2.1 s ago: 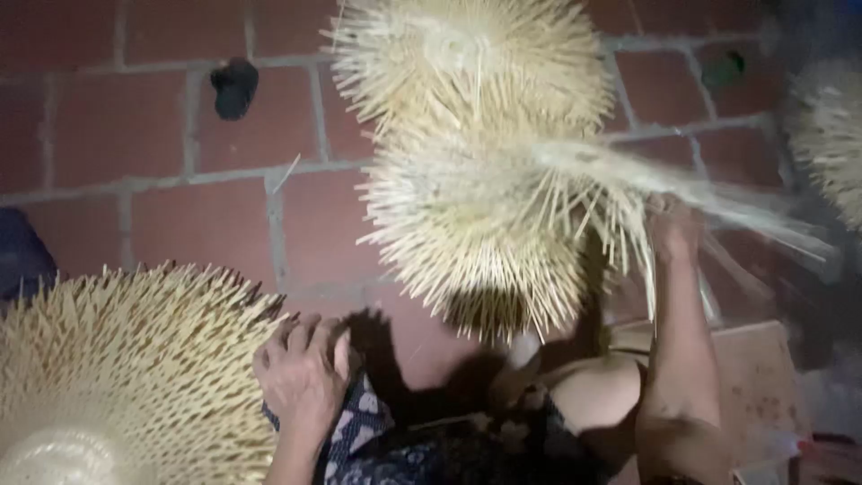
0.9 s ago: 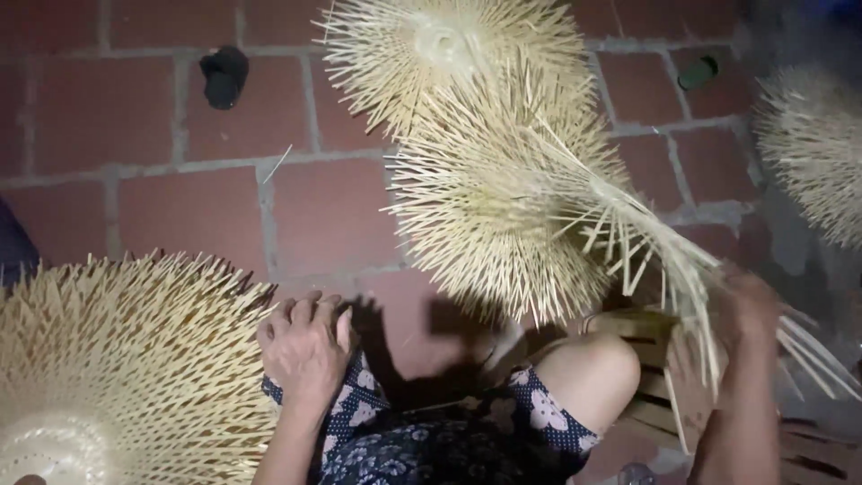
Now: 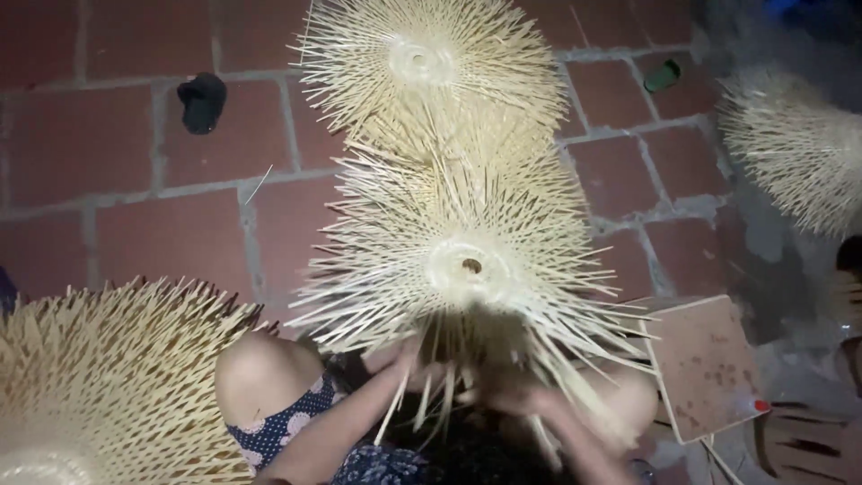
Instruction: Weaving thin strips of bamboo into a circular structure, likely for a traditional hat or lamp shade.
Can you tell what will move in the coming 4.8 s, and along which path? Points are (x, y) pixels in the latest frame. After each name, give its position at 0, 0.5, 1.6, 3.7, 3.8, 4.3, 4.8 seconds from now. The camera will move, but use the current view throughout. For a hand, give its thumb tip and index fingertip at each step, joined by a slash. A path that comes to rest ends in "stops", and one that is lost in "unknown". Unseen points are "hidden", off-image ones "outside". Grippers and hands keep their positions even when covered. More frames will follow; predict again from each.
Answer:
unfinished woven bamboo piece with long loose strips: (471, 267) (487, 285) (490, 241) (67, 121) (67, 115) (154, 141) (197, 204)
round woven bamboo shade with spiky rim: (465, 168) (480, 165) outside (568, 209) (557, 201) (549, 214) (528, 217)
left hand: (459, 332)/(459, 311) (421, 307)/(421, 289) (387, 262)/(391, 247) outside outside (16, 267)/(24, 251) (73, 290)/(90, 291)
right hand: (493, 352)/(494, 341) (461, 180)/(478, 159) (584, 17)/(597, 9) (611, 232)/(611, 239) (603, 244)/(605, 250) (598, 273)/(582, 263) (532, 406)/(539, 406)

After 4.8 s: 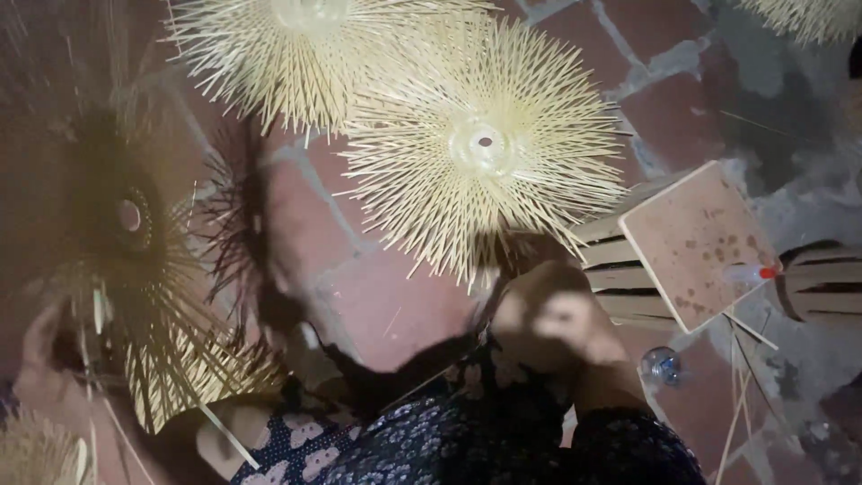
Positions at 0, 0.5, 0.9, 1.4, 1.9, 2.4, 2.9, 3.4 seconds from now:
unfinished woven bamboo piece with long loose strips: (128, 216) (121, 196) (115, 193) (151, 224) (153, 213) (164, 207) (261, 117) (335, 286)
round woven bamboo shade with spiky rim: (485, 141) (485, 141) (485, 141) (495, 143) outside (506, 70) (523, 121) (542, 144)
left hand: (35, 342)/(53, 338) (38, 339)/(55, 341) (43, 347)/(49, 355) (55, 349)/(69, 350) (67, 343)/(84, 328) (101, 312)/(106, 300) (80, 213)/(98, 172) (173, 334)/(234, 295)
right hand: (540, 326)/(548, 324) (521, 303)/(529, 296) (526, 299)/(526, 292) (546, 200)/(548, 182) outside (543, 186)/(548, 190) (514, 164)/(521, 109) (433, 176)/(462, 60)

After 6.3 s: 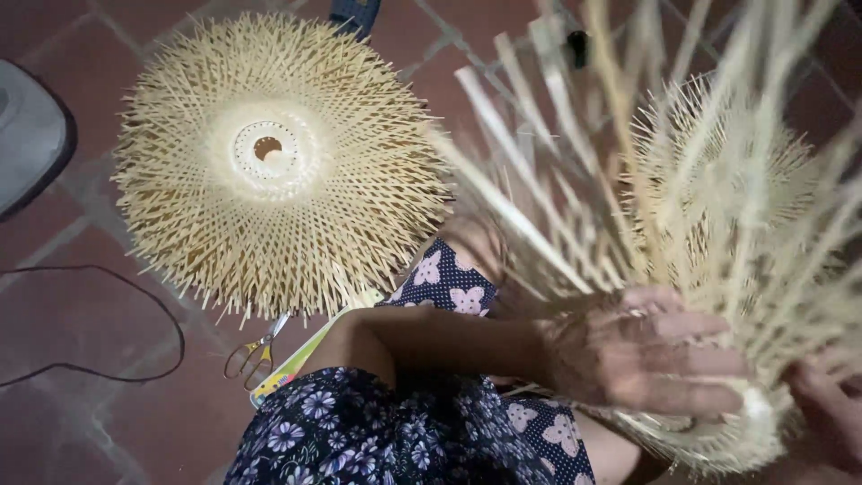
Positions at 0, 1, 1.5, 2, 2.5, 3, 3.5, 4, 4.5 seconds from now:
left hand: (727, 421)/(744, 403) (720, 318)/(733, 305) (717, 327)/(730, 323) (727, 317)/(739, 309) (761, 286)/(747, 287) (725, 310)/(729, 305) (751, 293)/(768, 269) (759, 306)/(789, 281) (774, 319)/(758, 304)
right hand: (827, 367)/(829, 379) (754, 314)/(778, 302) (746, 305)/(773, 276) (760, 327)/(760, 316) (757, 331)/(771, 310) (756, 320)/(748, 316) (779, 325)/(784, 298) (794, 329)/(795, 319) (812, 333)/(815, 326)

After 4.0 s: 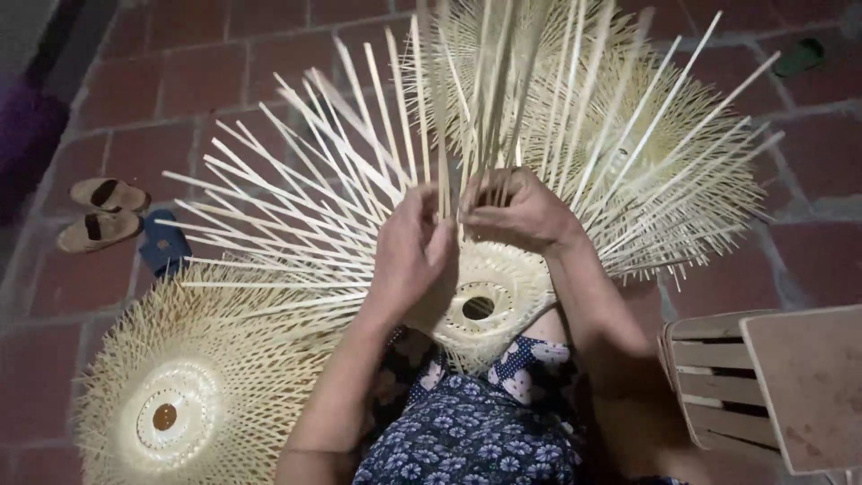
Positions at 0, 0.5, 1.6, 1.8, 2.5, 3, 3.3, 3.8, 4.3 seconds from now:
unfinished woven bamboo piece with long loose strips: (478, 302) (476, 302) (475, 308) (477, 307) (468, 311) (471, 318) stops
left hand: (448, 216)/(444, 189) (459, 216)/(447, 215) (486, 234)/(473, 188) (480, 234)/(483, 230) (489, 245)/(486, 244) (475, 258)/(477, 247) (476, 235)/(482, 213) (478, 247)/(462, 252) (496, 259)/(502, 240)
right hand: (471, 211)/(466, 205) (479, 204)/(477, 199) (519, 237)/(516, 234) (495, 214)/(492, 202) (506, 214)/(523, 181) (482, 245)/(474, 225) (512, 247)/(513, 240) (505, 230)/(497, 211) (509, 236)/(507, 220)

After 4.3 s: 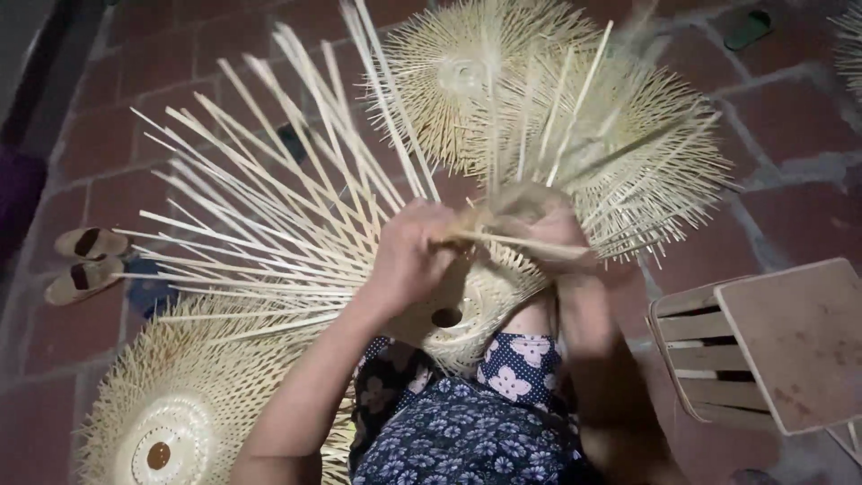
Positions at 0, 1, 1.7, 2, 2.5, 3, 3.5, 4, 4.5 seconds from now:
unfinished woven bamboo piece with long loose strips: (446, 313) (454, 320) (406, 172) (456, 304) (455, 303) (459, 304) (459, 303) (453, 300) (447, 305)
left hand: (467, 251)/(470, 233) (448, 265)/(464, 252) (364, 177)/(367, 156) (402, 230)/(401, 219) (402, 234)/(401, 228) (403, 230)/(400, 224) (383, 223)/(361, 192) (439, 219)/(427, 198) (446, 225)/(427, 183)
right hand: (477, 227)/(473, 212) (473, 228)/(469, 212) (454, 121)/(468, 66) (441, 209)/(437, 179) (429, 236)/(431, 221) (433, 243)/(438, 232) (424, 245)/(446, 239) (446, 239)/(445, 230) (451, 245)/(449, 237)

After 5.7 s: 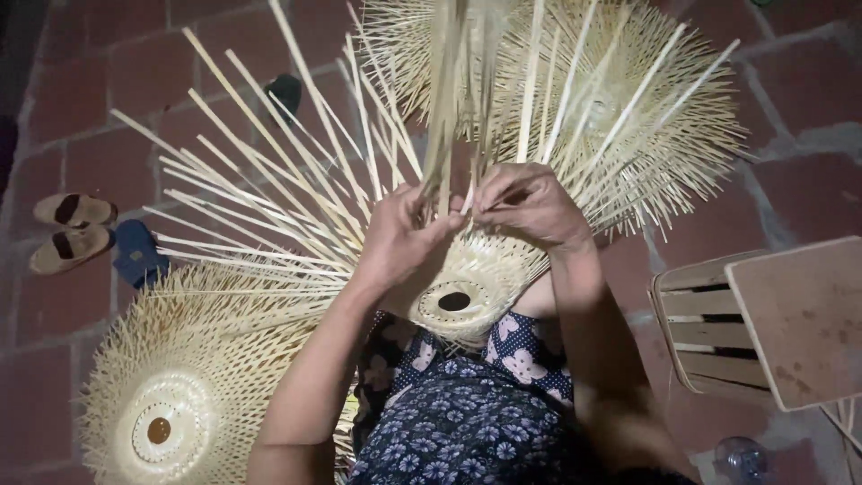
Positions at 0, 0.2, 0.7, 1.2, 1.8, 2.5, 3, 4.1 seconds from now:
unfinished woven bamboo piece with long loose strips: (454, 296) (459, 295) (460, 301) (460, 300) (457, 302) (454, 304) (455, 298) (464, 256)
left hand: (464, 221)/(463, 208) (434, 221)/(455, 220) (461, 234)/(466, 242) (486, 226)/(469, 174) (489, 229)/(491, 202) (480, 222)/(488, 229) (498, 231)/(509, 233) (411, 181)/(404, 190)
right hand: (484, 219)/(485, 213) (464, 199)/(459, 173) (483, 219)/(506, 179) (490, 234)/(491, 221) (510, 225)/(506, 211) (508, 229)/(506, 217) (524, 215)/(520, 195) (469, 186)/(479, 140)

